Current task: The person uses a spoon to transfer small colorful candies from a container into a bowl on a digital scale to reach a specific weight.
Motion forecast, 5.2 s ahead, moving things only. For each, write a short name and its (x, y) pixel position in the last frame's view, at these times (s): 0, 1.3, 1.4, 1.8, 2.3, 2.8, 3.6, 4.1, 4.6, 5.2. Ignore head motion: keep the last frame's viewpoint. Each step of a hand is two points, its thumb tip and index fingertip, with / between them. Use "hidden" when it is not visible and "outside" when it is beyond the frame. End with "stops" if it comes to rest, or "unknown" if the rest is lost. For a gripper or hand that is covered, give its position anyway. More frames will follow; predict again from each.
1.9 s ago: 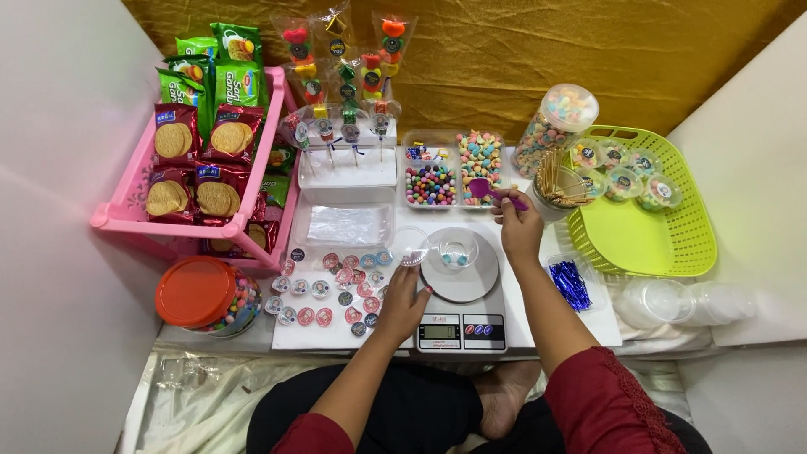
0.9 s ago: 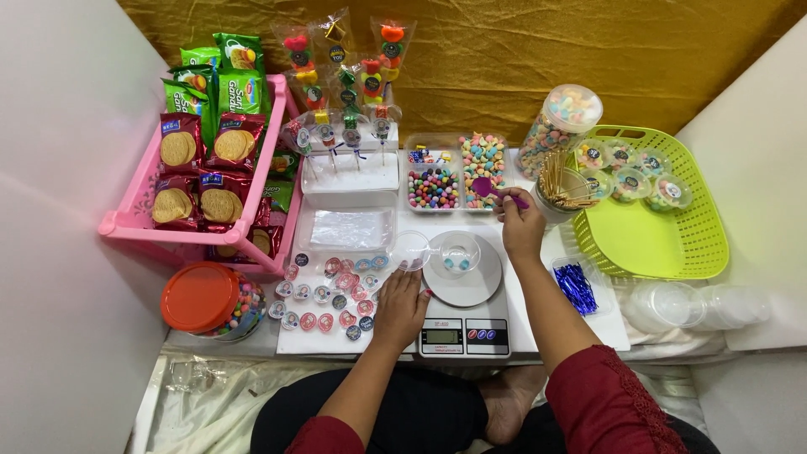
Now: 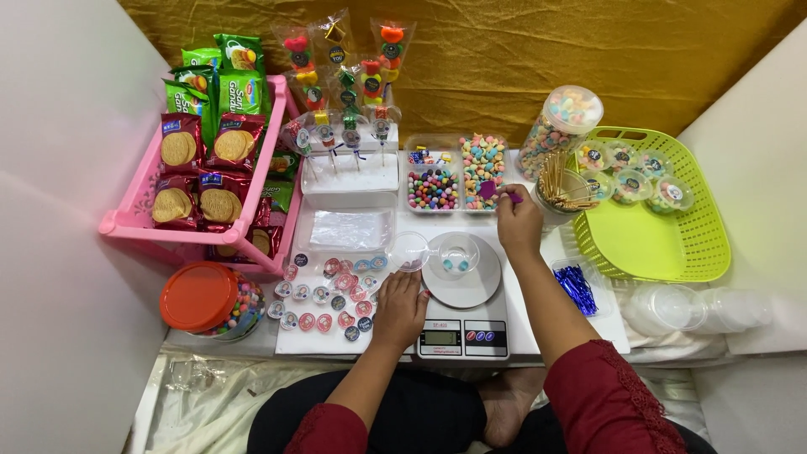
small purple plastic spoon: (497, 192) (488, 191) (489, 192) (493, 194) (495, 199) (506, 212) (471, 263) (514, 220) (496, 197) (486, 196)
right hand: (503, 197)/(496, 194) (497, 201)/(488, 199) (499, 200)/(490, 198) (512, 201)/(504, 196) (519, 207)/(513, 199) (538, 224)/(532, 216) (486, 270)/(475, 270) (523, 230)/(516, 223) (506, 184)/(505, 189) (502, 191)/(498, 194)

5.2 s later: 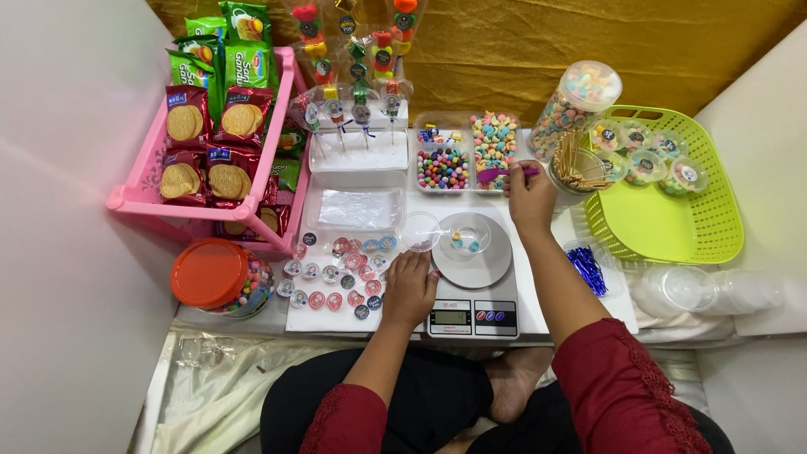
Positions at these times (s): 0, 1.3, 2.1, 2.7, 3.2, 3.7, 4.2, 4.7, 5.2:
small purple plastic spoon: (499, 173) (508, 179) (508, 175) (503, 170) (506, 178) (512, 182) (526, 199) (497, 233) (533, 192)
right hand: (516, 168)/(512, 171) (532, 179)/(523, 181) (534, 179)/(526, 177) (518, 169)/(510, 170) (533, 181)/(526, 179) (542, 192)/(534, 187) (567, 205)/(556, 205) (514, 229)/(509, 232) (555, 194)/(545, 195)

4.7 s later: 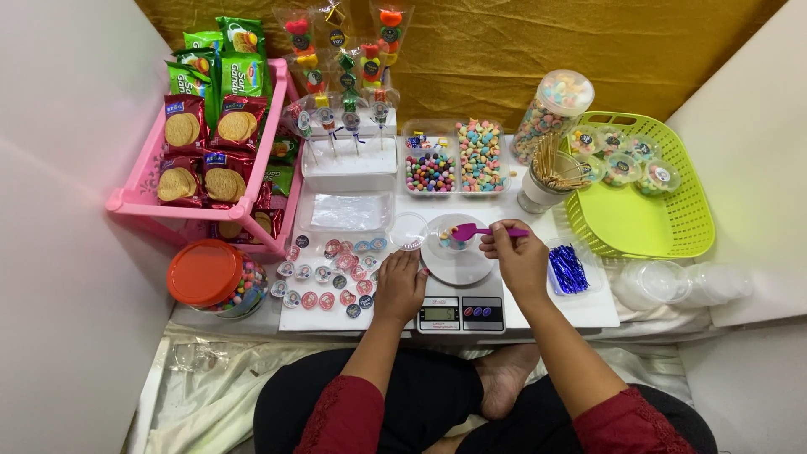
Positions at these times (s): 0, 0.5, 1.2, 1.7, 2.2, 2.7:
small purple plastic spoon: (480, 231) (512, 191) (494, 169) (492, 167) (488, 167) (490, 178)
right hand: (497, 226)/(492, 230) (532, 192)/(524, 194) (509, 168)/(502, 167) (507, 167)/(502, 165) (502, 166)/(497, 165) (518, 186)/(509, 182)

